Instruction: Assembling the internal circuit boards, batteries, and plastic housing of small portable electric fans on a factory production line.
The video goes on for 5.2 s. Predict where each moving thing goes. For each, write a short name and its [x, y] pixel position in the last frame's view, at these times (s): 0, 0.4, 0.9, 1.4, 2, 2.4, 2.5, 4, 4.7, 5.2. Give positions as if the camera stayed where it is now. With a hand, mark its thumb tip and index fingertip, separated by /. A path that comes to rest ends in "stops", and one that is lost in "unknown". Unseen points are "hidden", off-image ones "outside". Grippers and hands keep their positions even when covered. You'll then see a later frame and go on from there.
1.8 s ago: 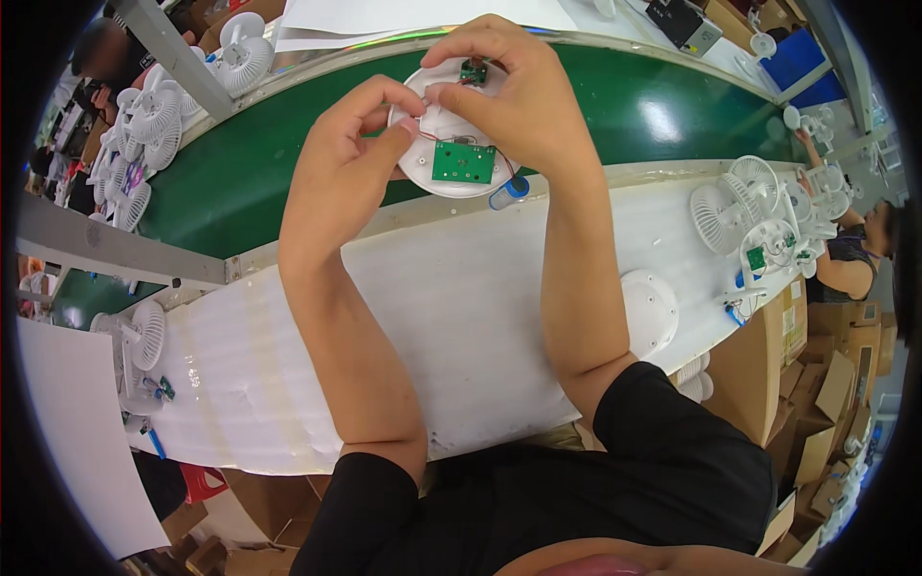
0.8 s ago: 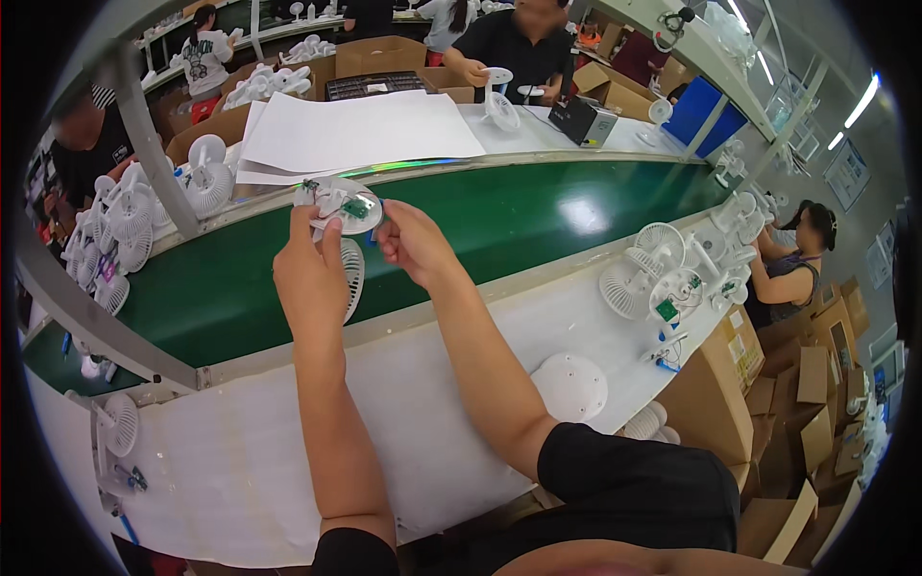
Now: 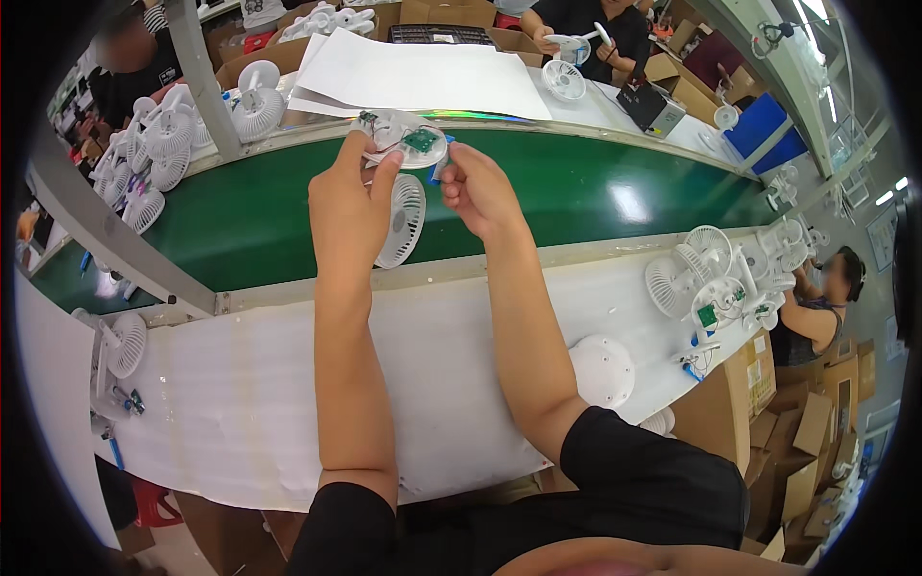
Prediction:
white portable fan: [403, 166] [361, 193] [381, 173] [455, 212] [413, 190] [387, 201] [391, 202] [296, 218] [236, 268] [356, 267]
blue cylindrical battery: [441, 164] [409, 172] [424, 90] [464, 183] [423, 161] [393, 185] [394, 189] [286, 214] [232, 271] [361, 272]
round white base cover: [601, 370] [601, 370] [601, 370] [601, 370] [601, 370] [601, 370] [601, 370] [601, 370] [601, 370] [544, 257]
left hand: [394, 162]/[380, 158] [325, 185]/[317, 196] [347, 171]/[337, 173] [433, 185]/[408, 202] [380, 165]/[358, 185] [355, 191]/[340, 209] [356, 192]/[342, 208] [247, 236]/[250, 227] [195, 297]/[187, 260] [311, 301]/[296, 263]
right hand: [454, 148]/[444, 156] [413, 161]/[397, 169] [435, 125]/[431, 102] [502, 165]/[492, 145] [455, 174]/[436, 147] [427, 199]/[408, 173] [429, 200]/[410, 175] [331, 221]/[308, 204] [371, 241]/[364, 207] [541, 259]/[561, 221]

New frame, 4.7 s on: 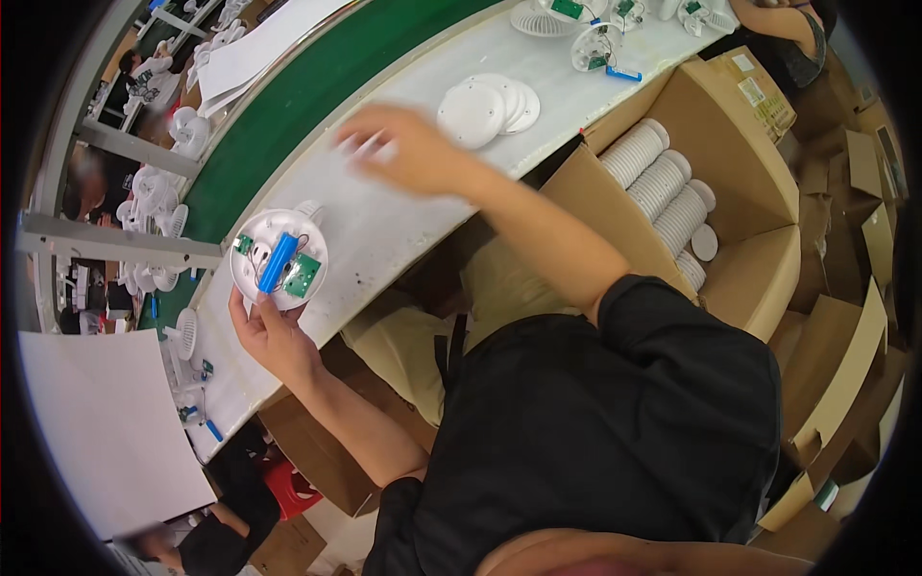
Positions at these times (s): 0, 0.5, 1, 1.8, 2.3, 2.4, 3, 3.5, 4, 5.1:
white portable fan: [279, 258] [354, 189] [448, 135] [466, 134] [367, 222] [371, 211] [406, 219] [408, 214] [408, 233] [400, 230]
blue cylindrical battery: [278, 262] [366, 188] hidden hidden hidden hidden hidden hidden hidden hidden
round white base cover: [471, 115] [512, 87] [524, 135] [538, 170] [423, 249] [430, 242] [460, 299] [391, 296] [395, 316] [395, 325]
left hand: [261, 299]/[240, 281] [341, 232]/[316, 216] [467, 202]/[425, 180] [533, 227]/[465, 194] [420, 294]/[370, 264] [434, 296]/[375, 267] [376, 297]/[401, 249] [301, 313]/[371, 274] [285, 310]/[358, 268] [305, 310]/[387, 271]
right hand: [364, 163]/[342, 144] [516, 97]/[514, 59] [544, 122]/[509, 67] [560, 160]/[514, 90] [455, 247]/[396, 185] [470, 259]/[401, 181] [476, 279]/[430, 251] [440, 285]/[378, 240] [426, 315]/[369, 262] [434, 327]/[366, 260]

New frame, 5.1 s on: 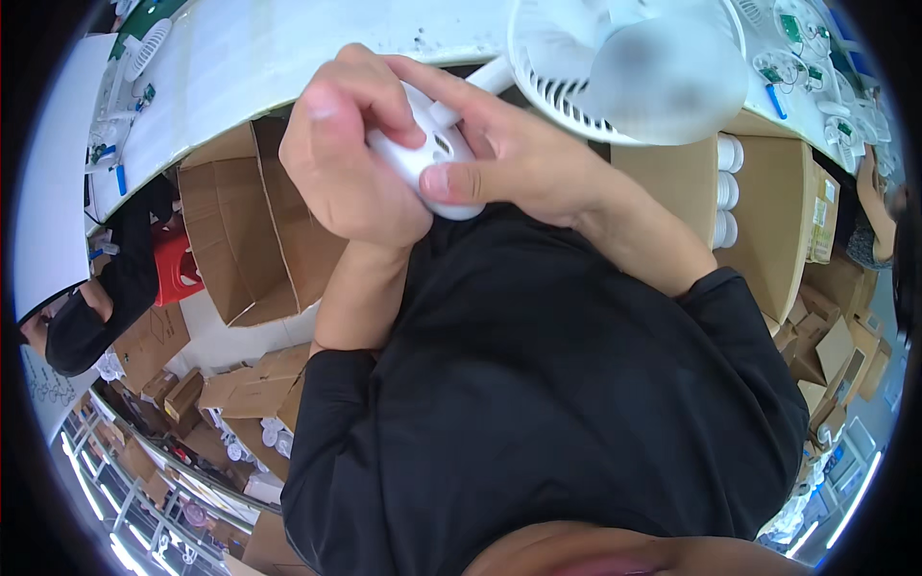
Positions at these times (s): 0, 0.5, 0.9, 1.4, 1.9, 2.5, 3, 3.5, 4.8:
white portable fan: [490, 79] [535, 88] [561, 96] [580, 53] outside outside outside hidden hidden
round white base cover: [408, 176] [406, 203] [439, 240] [498, 124] outside outside outside hidden hidden
white portable fan: hidden hidden hidden outside outside outside outside outside [583, 83]
blue cylindrical battery: hidden hidden hidden hidden hidden hidden outside [492, 50] [602, 163]
left hand: [301, 96]/[419, 101] [267, 158]/[428, 100] [341, 178]/[463, 147] [430, 85]/[437, 31] [436, 72]/[439, 56] [475, 81]/[476, 66] outside outside outside
right hand: [423, 185]/[388, 70] [461, 256]/[409, 51] [486, 281]/[436, 83] [478, 170]/[462, 38] outside outside outside [643, 62]/[627, 27] [620, 86]/[633, 45]

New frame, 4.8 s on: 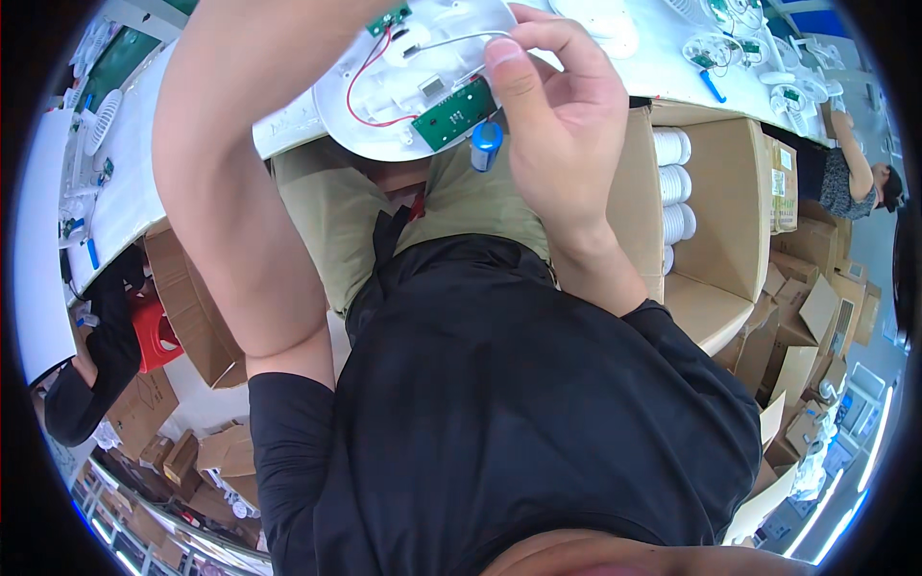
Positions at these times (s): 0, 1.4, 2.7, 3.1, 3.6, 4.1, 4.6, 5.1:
white portable fan: [415, 72] [424, 58] [435, 41] [430, 48] [401, 58] [373, 58] [392, 50] [359, 54]
blue cylindrical battery: [486, 145] [514, 124] [477, 43] [461, 58] [410, 68] [381, 68] [395, 53] [364, 58]
left hand: outside [399, 108]/outside [421, 101]/[391, 3] [434, 102]/[416, 22] [390, 111]/[370, 83] [362, 104]/[330, 82] [362, 104]/[339, 71] [328, 100]/[321, 69]
right hand: [477, 66]/[490, 26] [515, 44]/[511, 7] [521, 51]/[520, 17] [518, 48]/[516, 19] [496, 42]/[477, 14] [472, 57]/[461, 16] [438, 54]/[424, 28] [456, 39]/outside

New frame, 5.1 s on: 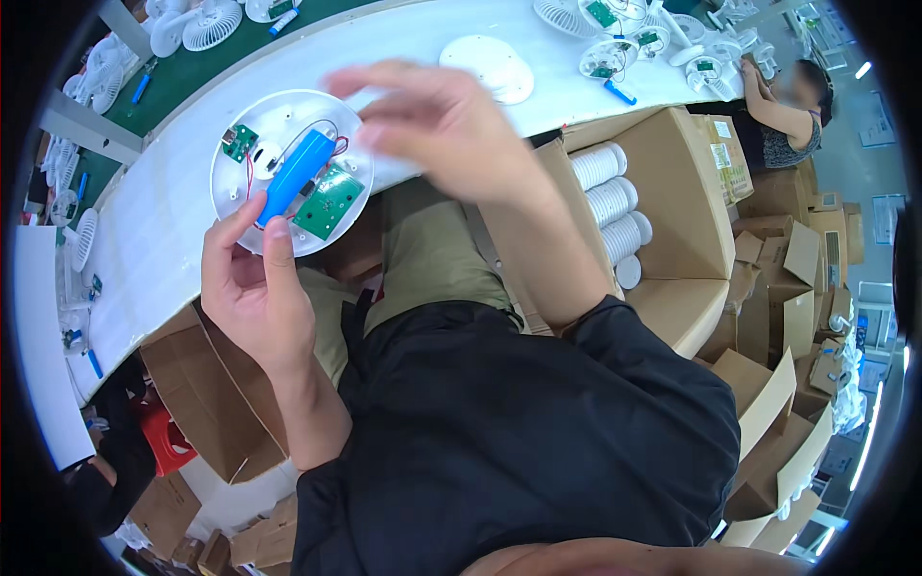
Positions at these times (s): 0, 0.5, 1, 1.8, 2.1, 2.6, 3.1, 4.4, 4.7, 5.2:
white portable fan: [292, 171] [316, 160] [347, 154] [309, 170] [319, 182] [335, 207] [374, 225] [366, 252] [354, 254] [357, 256]
blue cylindrical battery: [295, 177] [320, 162] [358, 159] hidden hidden hidden hidden hidden hidden hidden
round white base cover: [480, 66] [501, 72] [488, 147] [359, 206] [368, 220] [372, 278] [296, 316] [289, 357] [304, 356] [299, 374]
left hand: [276, 221]/[264, 194] [279, 210]/[255, 167] [314, 211]/[265, 157] [356, 284]/[286, 219] [369, 291]/[298, 230] [343, 299]/[319, 242] [192, 285]/[244, 250] [169, 347]/[290, 306] [221, 370]/[322, 322] [196, 367]/[293, 347]
right hand: [364, 142]/[334, 94] [499, 70]/[475, 40] [526, 126]/[514, 36] [397, 196]/[387, 100] [394, 223]/[390, 111] [388, 305]/[339, 236] [362, 297]/[318, 194] [343, 376]/[282, 249] [345, 373]/[287, 256] [334, 385]/[275, 246]

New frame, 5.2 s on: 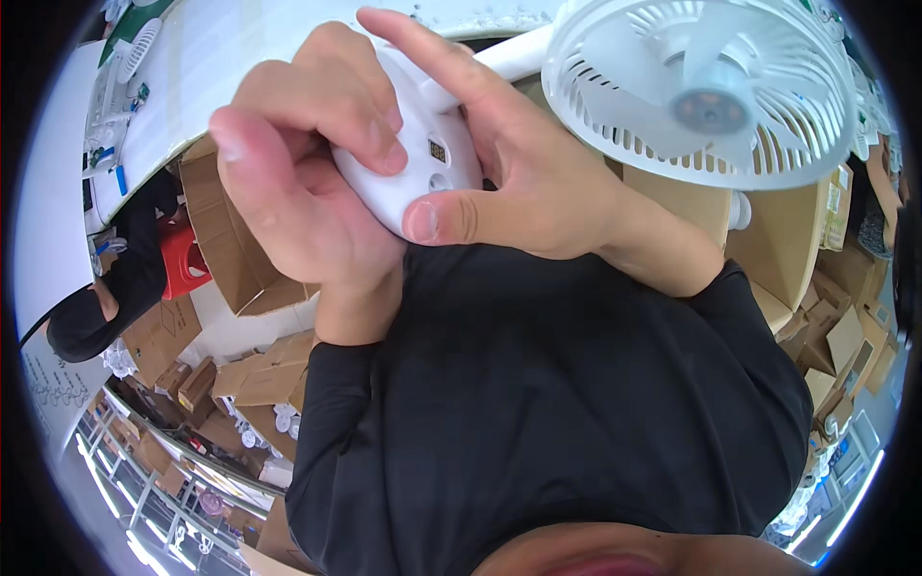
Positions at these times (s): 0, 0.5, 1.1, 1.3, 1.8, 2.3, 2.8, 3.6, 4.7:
white portable fan: [511, 60] [528, 55] [558, 88] [558, 77] [540, 93] [540, 96] [555, 84] [572, 101] hidden
round white base cover: [367, 187] [309, 185] [410, 162] [427, 204] [432, 221] [405, 189] [439, 197] [418, 188] outside
left hand: [195, 151]/[366, 148] [151, 125]/[315, 68] [211, 65]/[394, 39] [220, 153]/[428, 119] [217, 211]/[380, 134] [192, 194]/[351, 113] [267, 378]/[398, 190] [196, 174]/[262, 93] [345, 49]/[347, 48]
right hand: [398, 227]/[377, 32] [382, 255]/[348, 18] [438, 243]/[404, 11] [454, 256]/[393, 29] [441, 234]/[374, 69] [423, 235]/[328, 92] [441, 248]/[356, 77] [485, 267]/[380, 136] unknown

